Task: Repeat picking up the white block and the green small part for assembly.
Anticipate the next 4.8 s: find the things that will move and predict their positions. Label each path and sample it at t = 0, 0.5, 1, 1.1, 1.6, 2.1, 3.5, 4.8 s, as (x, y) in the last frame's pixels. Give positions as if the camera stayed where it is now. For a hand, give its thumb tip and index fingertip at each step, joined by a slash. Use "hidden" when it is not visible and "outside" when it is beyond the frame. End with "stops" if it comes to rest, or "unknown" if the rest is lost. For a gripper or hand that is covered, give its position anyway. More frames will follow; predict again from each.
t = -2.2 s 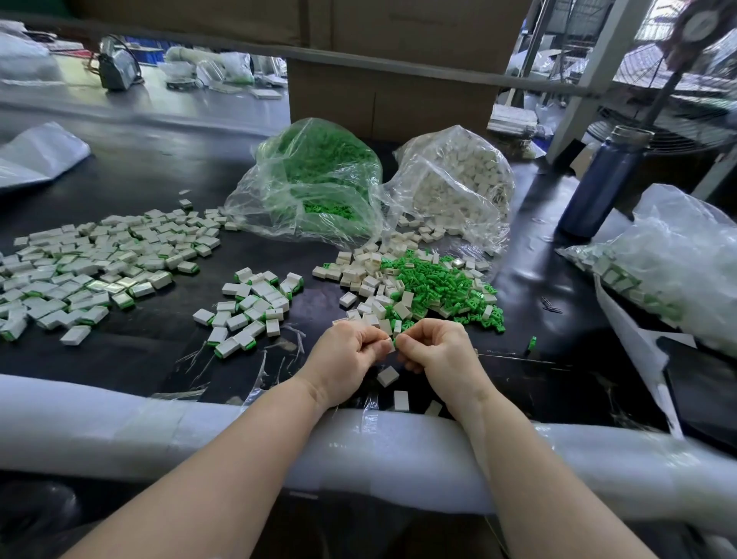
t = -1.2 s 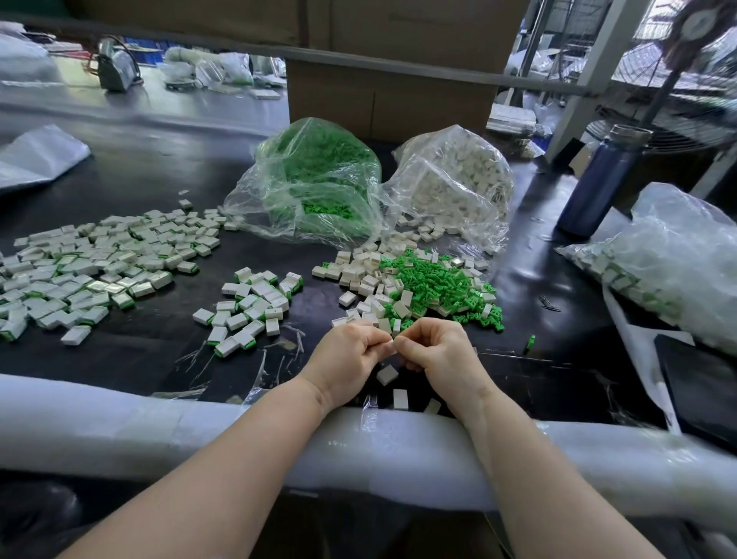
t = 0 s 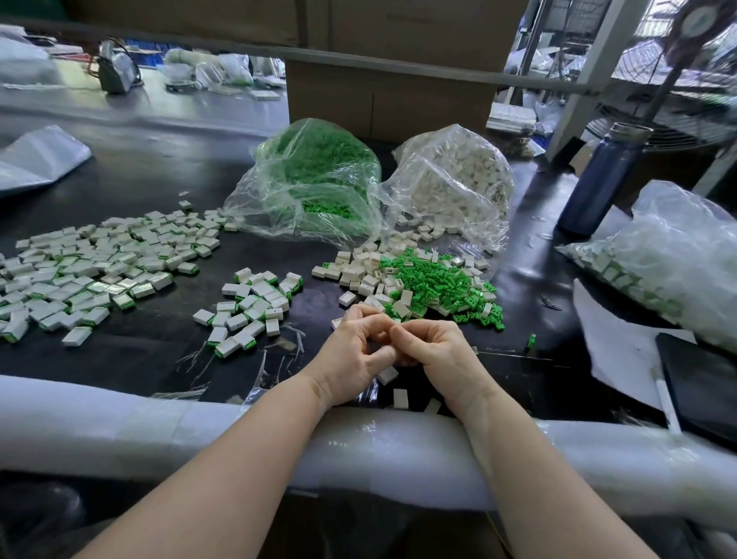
white block with green insert: (388, 337) hidden hidden hidden (392, 334) (389, 330) hidden (300, 313)
white block: (340, 322) (340, 322) (340, 322) (340, 322) (340, 322) (340, 322) (340, 322) (381, 326)
left hand: (397, 347)/(405, 341) (397, 349)/(407, 344) (395, 349)/(407, 344) (396, 350)/(406, 344) (397, 335)/(402, 332) (394, 333)/(394, 328) (336, 318)/(330, 315) (383, 326)/(391, 316)
right hand: (386, 330)/(375, 338) (389, 333)/(379, 341) (388, 333)/(381, 346) (389, 333)/(381, 345) (395, 315)/(384, 328) (393, 325)/(394, 328) (423, 327)/(429, 318) (398, 324)/(405, 323)

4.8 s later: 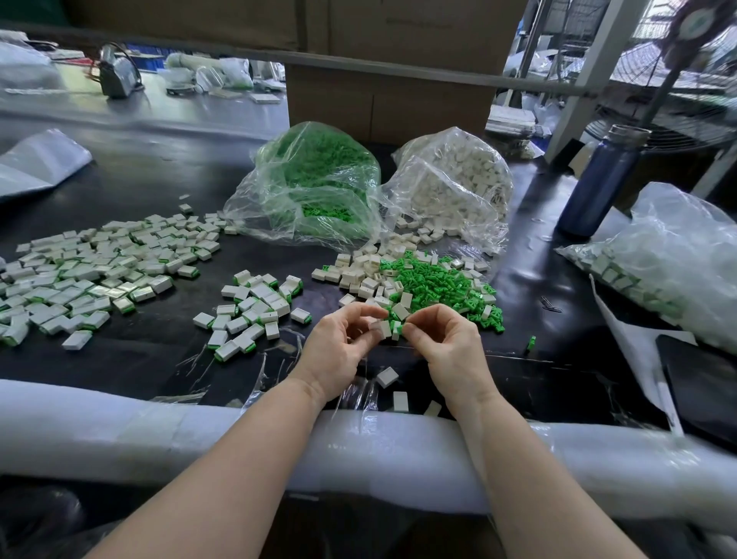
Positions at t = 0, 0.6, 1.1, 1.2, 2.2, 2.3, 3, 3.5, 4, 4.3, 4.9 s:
white block: (381, 328) (388, 335) (388, 343) (388, 346) (383, 338) (382, 337) (388, 347) (382, 340) hidden hidden hidden
left hand: (383, 328)/(391, 319) (388, 335)/(389, 333) (386, 342)/(396, 338) (386, 344)/(394, 341) (383, 328)/(389, 322) (380, 326)/(389, 322) (394, 347)/(392, 347) (382, 342)/(392, 339) (388, 347)/(401, 336) (391, 351)/(401, 341) (390, 352)/(400, 344)
right hand: (398, 326)/(405, 325) (395, 332)/(399, 330) (394, 344)/(396, 335) (393, 347)/(396, 338) (396, 327)/(397, 330) (393, 330)/(395, 334) (386, 344)/(391, 350) (385, 335)/(390, 340) (384, 331)/(373, 339) (385, 337)/(375, 341) (384, 339)/(377, 345)

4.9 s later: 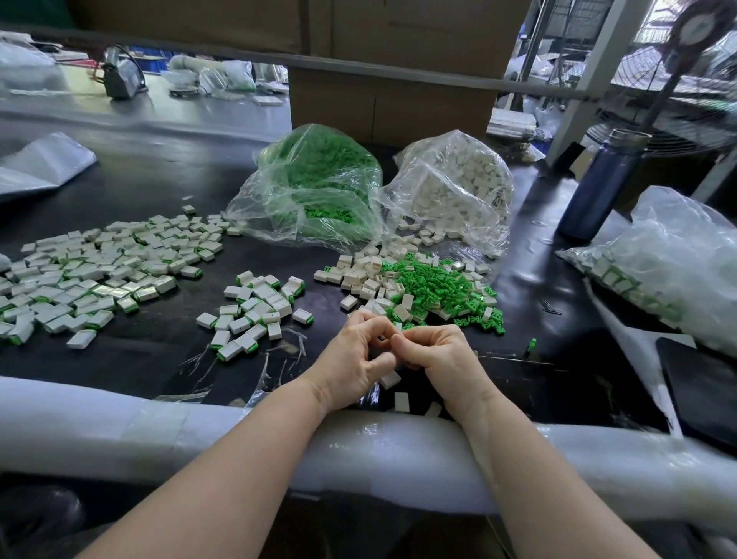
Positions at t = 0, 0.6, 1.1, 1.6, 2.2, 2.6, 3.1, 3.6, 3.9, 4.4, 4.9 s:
white block: hidden hidden (387, 337) (383, 329) (350, 323) (329, 319) (304, 315) stops
white block: hidden hidden hidden hidden (355, 338) (355, 338) (370, 336) (386, 339) (390, 339) (391, 341) (393, 345)
small green part: hidden hidden (389, 336) (387, 328) (356, 323) (337, 319) (314, 316) stops
left hand: (391, 353)/(401, 345) (392, 353)/(402, 347) (393, 338)/(392, 337) (387, 330)/(385, 330) (318, 316)/(305, 298) (341, 316)/(328, 302) (371, 333)/(365, 333) (392, 337)/(394, 331) (393, 338)/(392, 334) (394, 341)/(394, 336) (394, 347)/(396, 342)
right hand: (386, 340)/(378, 346) (388, 340)/(381, 351) (391, 335)/(391, 335) (396, 324)/(401, 333) (429, 320)/(432, 330) (431, 325)/(429, 316) (429, 328)/(430, 326) (422, 327)/(404, 306) (401, 329)/(403, 321) (398, 332)/(404, 330) (396, 333)/(405, 334)

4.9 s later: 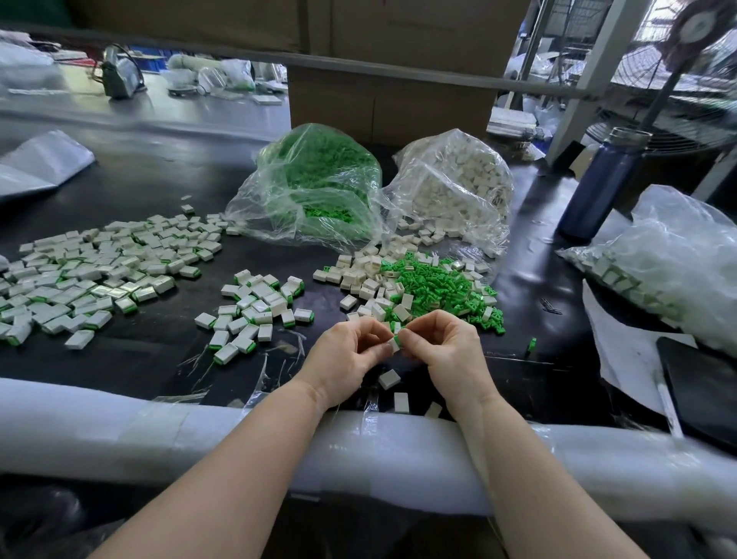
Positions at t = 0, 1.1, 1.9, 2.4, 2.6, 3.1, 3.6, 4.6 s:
right hand: (396, 333)/(404, 334) (391, 345)/(396, 339) (392, 332)/(394, 345) (396, 331)/(396, 329) (398, 331)/(396, 330) (393, 337)/(395, 346) stops

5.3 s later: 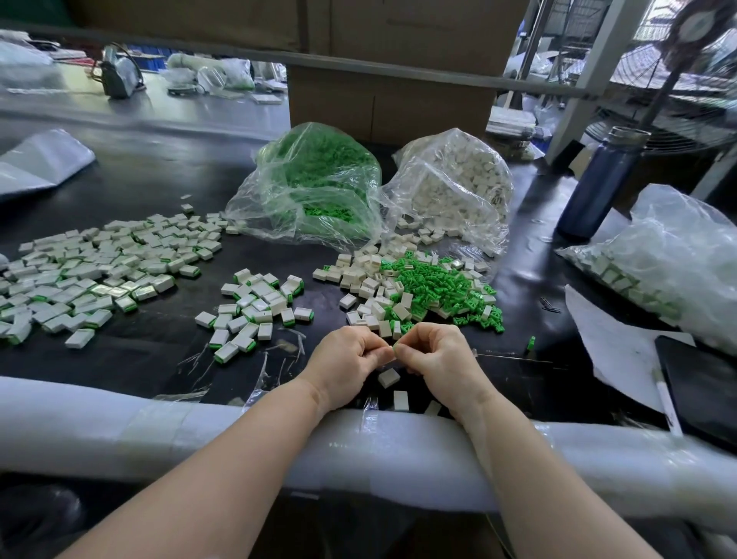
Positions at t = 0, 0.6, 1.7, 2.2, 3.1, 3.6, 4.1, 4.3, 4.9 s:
white block: (390, 350) (386, 339) hidden hidden (388, 338) (342, 307) (324, 308) (317, 308) (297, 308)
small green part: (391, 339) (388, 336) hidden hidden (391, 335) (347, 305) (331, 307) (325, 309) (307, 312)
left hand: (393, 347)/(396, 352) (386, 339)/(397, 336) (398, 353)/(407, 345) (398, 355)/(410, 346) (396, 339)/(396, 338) (341, 308)/(344, 294) (328, 318)/(310, 300) (333, 319)/(316, 290) (379, 327)/(381, 321)
right hand: (390, 348)/(393, 354) (388, 336)/(391, 337) (387, 339)/(381, 348) (388, 341)/(382, 350) (391, 336)/(394, 335) (410, 321)/(413, 329) (425, 328)/(420, 325) (424, 324)/(423, 314) (415, 326)/(402, 313)

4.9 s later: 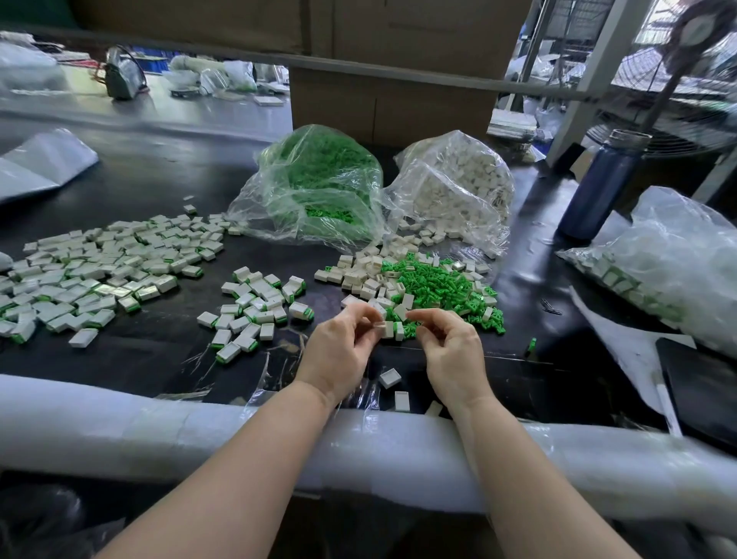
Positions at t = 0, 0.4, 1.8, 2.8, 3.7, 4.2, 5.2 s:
white block: (375, 326) (389, 339) (390, 356) (389, 342) (388, 340) (390, 344) (389, 359)
small green part: hidden (405, 325) (397, 345) (396, 336) (395, 328) (395, 336) (396, 349)
left hand: (380, 327)/(382, 322) (389, 342)/(394, 332) (390, 352)/(398, 349) (387, 335)/(393, 346) (396, 345)/(391, 333) (392, 337)/(394, 349) (393, 341)/(395, 345)
right hand: (416, 327)/(403, 314) (402, 329)/(404, 323) (393, 354)/(400, 345) (395, 335)/(397, 344) (398, 334)/(399, 332) (395, 330)/(396, 342) (396, 342)/(399, 352)

